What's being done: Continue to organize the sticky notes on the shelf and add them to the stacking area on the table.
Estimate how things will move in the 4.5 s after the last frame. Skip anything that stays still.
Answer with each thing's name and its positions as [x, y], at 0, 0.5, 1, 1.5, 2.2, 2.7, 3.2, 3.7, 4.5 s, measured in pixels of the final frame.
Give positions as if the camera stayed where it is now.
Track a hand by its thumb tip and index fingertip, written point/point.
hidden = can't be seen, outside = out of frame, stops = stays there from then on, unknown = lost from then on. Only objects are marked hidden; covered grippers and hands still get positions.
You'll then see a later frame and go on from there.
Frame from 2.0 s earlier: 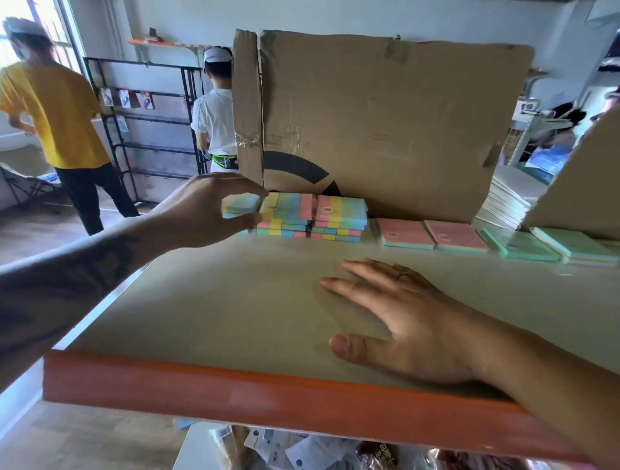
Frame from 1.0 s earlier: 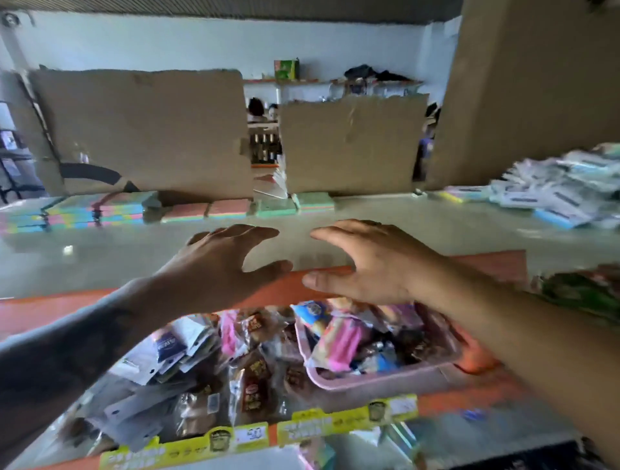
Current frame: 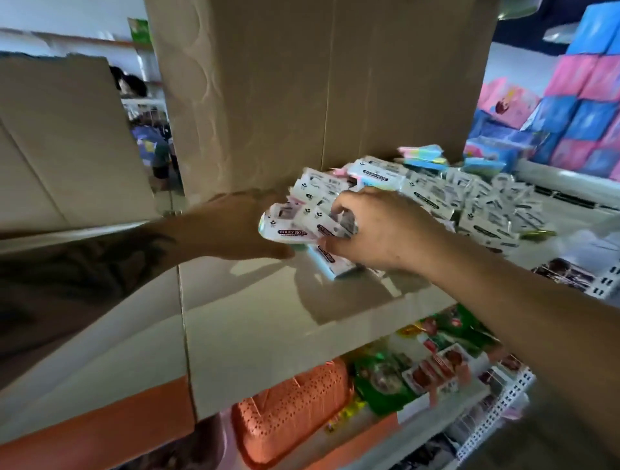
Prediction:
green sticky note pack: [286, 225] [280, 222] [197, 256] outside hidden outside outside outside outside
pink sticky note pack: [325, 223] [329, 220] [266, 241] outside outside outside outside outside outside
left hand: [295, 251]/[297, 220] [299, 248]/[285, 206] [205, 295]/[179, 238] outside unknown
right hand: [316, 244]/[331, 214] [324, 243]/[336, 211] [252, 274]/[252, 230] outside outside outside outside outside outside

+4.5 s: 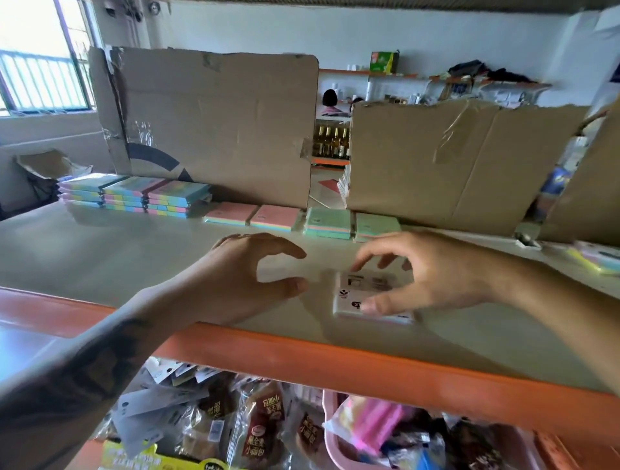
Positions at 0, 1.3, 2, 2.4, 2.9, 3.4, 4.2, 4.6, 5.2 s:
pink sticky note pack: [373, 296] [294, 222] [274, 210] stops
blue sticky note pack: hidden hidden hidden hidden hidden outside outside [557, 314] [376, 280]
pink sticky note pack: hidden hidden hidden hidden hidden outside outside [458, 301] [308, 285]
left hand: [310, 283]/[308, 252] [266, 256]/[272, 243] [210, 264]/[222, 231] [226, 259]/[238, 230] [533, 308]/[504, 267] outside outside [421, 335]/[430, 260] [319, 312]/[346, 249]
right hand: [362, 311]/[351, 273] [288, 250]/[289, 211] [262, 224]/[264, 212] [274, 220]/[274, 193] [594, 309]/[564, 281] outside outside [564, 350]/[542, 292] [366, 308]/[391, 272]

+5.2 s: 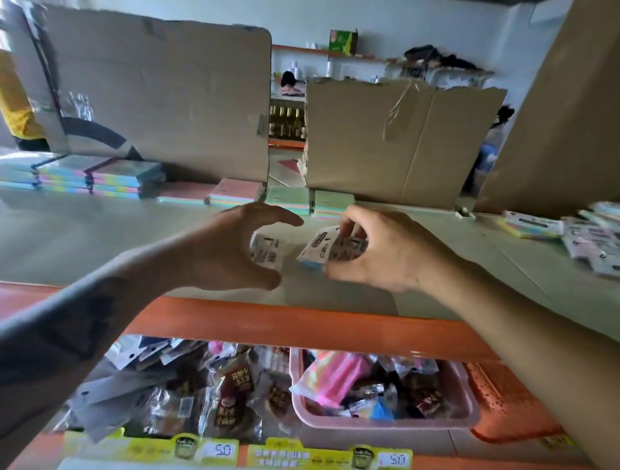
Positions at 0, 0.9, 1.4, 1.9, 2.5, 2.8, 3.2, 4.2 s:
blue sticky note pack: [331, 248] [333, 219] [338, 197] [349, 233] [399, 206] [393, 211] [389, 211] hidden
pink sticky note pack: [266, 252] [280, 250] [280, 250] [280, 250] [280, 250] [280, 250] [299, 247] [345, 240]
left hand: [280, 281]/[304, 222] [301, 232]/[305, 237] [309, 205]/[311, 209] [326, 216]/[318, 232] [364, 263]/[342, 232] [362, 265]/[341, 236] [349, 242]/[314, 216] [334, 222]/[315, 233]
right hand: [322, 273]/[345, 241] [350, 213]/[355, 194] [347, 232]/[357, 210] [348, 271]/[350, 224] [396, 227]/[396, 206] [389, 224]/[385, 211] [388, 227]/[381, 211] [344, 237]/[344, 230]

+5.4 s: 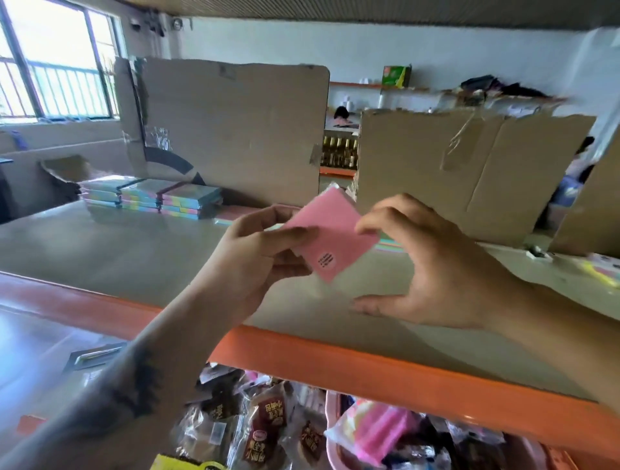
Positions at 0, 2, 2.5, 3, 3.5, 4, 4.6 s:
pink sticky note pack: [329, 233] hidden [241, 210] stops
multicolor striped sticky note pack: outside outside outside outside outside outside [573, 306]
right hand: [351, 304]/[357, 234] [211, 294]/[238, 250] [376, 328]/[380, 271] outside outside outside outside

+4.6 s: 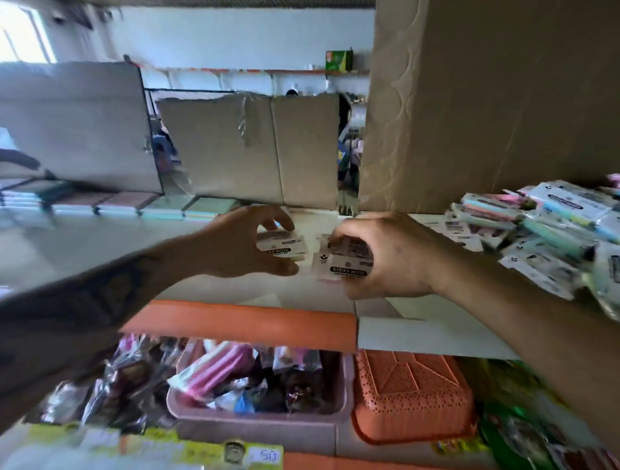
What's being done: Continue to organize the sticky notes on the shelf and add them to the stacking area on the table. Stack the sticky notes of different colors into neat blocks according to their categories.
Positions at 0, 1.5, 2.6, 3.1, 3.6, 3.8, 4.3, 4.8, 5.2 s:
multicolor striped sticky note pack: [282, 244] [81, 233] [95, 243] [76, 245] [81, 257] [81, 257] [74, 251] outside outside
pink sticky note pack: [345, 259] [82, 255] [82, 255] [88, 242] [97, 232] [100, 234] [106, 239] [15, 225] [22, 213]
left hand: [301, 272]/[293, 233] [65, 243]/[97, 227] [83, 274]/[102, 210] [96, 261]/[110, 226] [119, 228]/[123, 221] [109, 238]/[122, 207] [88, 274]/[108, 227] outside/[13, 211] outside/[18, 224]
right hand: [333, 290]/[329, 251] [109, 242]/[108, 230] [98, 276]/[110, 216] [118, 249]/[139, 247] [112, 268]/[130, 203] [115, 267]/[133, 212] [113, 266]/[139, 229] [21, 249]/[60, 216] [27, 232]/[65, 209]

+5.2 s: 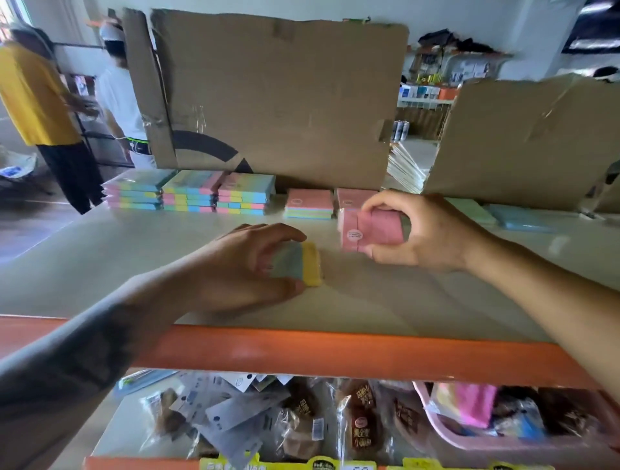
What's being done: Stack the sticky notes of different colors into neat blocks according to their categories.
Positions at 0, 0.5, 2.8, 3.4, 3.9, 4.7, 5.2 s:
multicolor striped sticky note pack: [291, 263] [292, 262] [254, 178] [250, 177] [260, 177] hidden hidden
pink sticky note pack: [372, 230] [362, 197] [362, 195] [362, 195] [362, 195] [362, 195] hidden
left hand: [303, 287]/[308, 238] [307, 283]/[307, 240] [260, 215]/[270, 170] [253, 226]/[261, 174] [273, 231]/[274, 172] outside outside
right hand: [368, 254]/[366, 218] [354, 213]/[359, 194] [295, 261]/[294, 228] [293, 265]/[293, 231] [324, 250]/[318, 215] outside outside

